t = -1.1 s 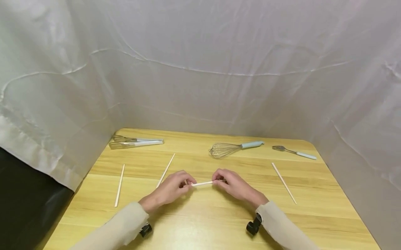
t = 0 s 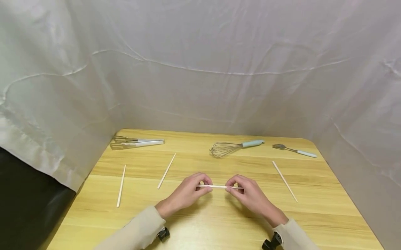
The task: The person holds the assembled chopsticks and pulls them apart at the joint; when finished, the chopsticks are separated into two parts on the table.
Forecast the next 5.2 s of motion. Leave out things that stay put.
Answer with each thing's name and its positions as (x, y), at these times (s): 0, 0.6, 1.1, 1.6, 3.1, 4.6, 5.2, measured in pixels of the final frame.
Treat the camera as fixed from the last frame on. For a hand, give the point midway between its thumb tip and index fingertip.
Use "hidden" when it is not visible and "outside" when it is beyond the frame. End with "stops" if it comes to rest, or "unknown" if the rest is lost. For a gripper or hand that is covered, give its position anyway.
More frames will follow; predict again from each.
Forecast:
white chopstick handle half: (209, 186) (208, 186) (209, 187) (185, 178) (185, 183) stops
white chopstick tip half: (232, 187) (230, 187) (230, 188) (251, 183) (260, 191) stops
white chopstick tip half: (291, 192) (291, 192) (291, 192) (291, 192) (291, 192) (291, 192) (290, 184)
left hand: (213, 188) (213, 188) (212, 189) (191, 180) (188, 184) stops
right hand: (227, 188) (224, 189) (224, 190) (249, 183) (256, 191) (286, 183) (288, 182)

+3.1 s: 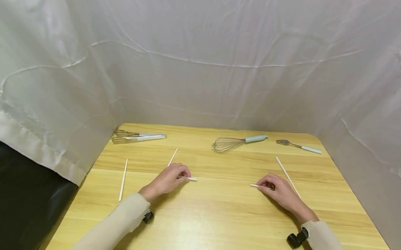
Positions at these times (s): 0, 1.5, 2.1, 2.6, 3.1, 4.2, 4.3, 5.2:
white chopstick handle half: (282, 167) (282, 167) (275, 169) (265, 167) (240, 174) (215, 188) (215, 188) (211, 188)
white chopstick tip half: (294, 188) (295, 189) (293, 180) (285, 177) (262, 180) (238, 190) stops
left hand: (190, 179) (190, 181) (190, 181) (190, 181) (199, 175) (215, 189) stops
right hand: (258, 187) (290, 179) (292, 179) (283, 175) (260, 179) (232, 189) (231, 189) (226, 191)

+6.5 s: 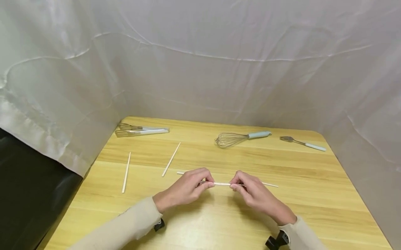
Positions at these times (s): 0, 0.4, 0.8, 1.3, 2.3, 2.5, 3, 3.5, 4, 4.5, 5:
white chopstick handle half: (212, 183) (212, 183) (212, 186) (188, 173) (184, 179) (186, 180) stops
white chopstick tip half: (237, 185) (236, 186) (235, 189) (267, 176) (266, 193) (266, 194) (264, 190) stops
white chopstick tip half: (176, 150) (176, 150) (176, 150) (176, 150) (176, 150) (176, 150) (176, 150) (176, 150) (176, 150) (188, 159) (194, 156)
left hand: (214, 185) (213, 184) (216, 188) (194, 174) (190, 180) (191, 181) (192, 183) (189, 178) (171, 169) (168, 168) (174, 167)
right hand: (232, 187) (230, 187) (227, 192) (263, 179) (265, 194) (264, 195) (265, 192) stops

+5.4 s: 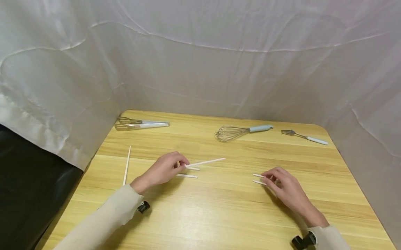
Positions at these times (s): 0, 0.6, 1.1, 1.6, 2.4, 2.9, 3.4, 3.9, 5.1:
white chopstick handle half: (192, 165) (212, 180) (214, 182) (216, 180) (212, 175) (190, 157) (191, 160) stops
white chopstick tip half: (214, 160) (235, 182) (238, 183) (240, 182) (244, 181) (275, 168) (267, 170) stops
left hand: (189, 166) (209, 180) (215, 182) (221, 181) (214, 176) (195, 157) (195, 161) (194, 162) (140, 158)
right hand: (264, 178) (242, 173) (237, 183) (235, 183) (246, 181) (271, 167) (263, 168) (260, 171) (261, 171)

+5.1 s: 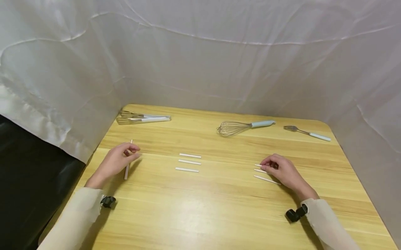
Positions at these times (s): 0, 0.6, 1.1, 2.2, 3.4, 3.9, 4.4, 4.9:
white chopstick handle half: (127, 169) (126, 168) (129, 159) (163, 152) (215, 165) (219, 166) (218, 169) (193, 155)
white chopstick tip half: (131, 148) (131, 148) (146, 150) (182, 148) (239, 166) (240, 169) (241, 173) hidden
left hand: (142, 152) (132, 160) (134, 157) (169, 152) (222, 167) (222, 169) (222, 171) (199, 158)
right hand: (262, 166) (262, 166) (262, 166) (261, 160) (232, 168) (233, 171) (236, 175) unknown

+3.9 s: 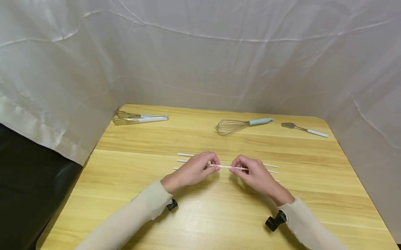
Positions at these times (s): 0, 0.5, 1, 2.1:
white chopstick handle half: (217, 165) (217, 169) (191, 155) (183, 178)
white chopstick tip half: (239, 168) (239, 171) hidden (262, 188)
left hand: (220, 168) (220, 170) (198, 158) (186, 178)

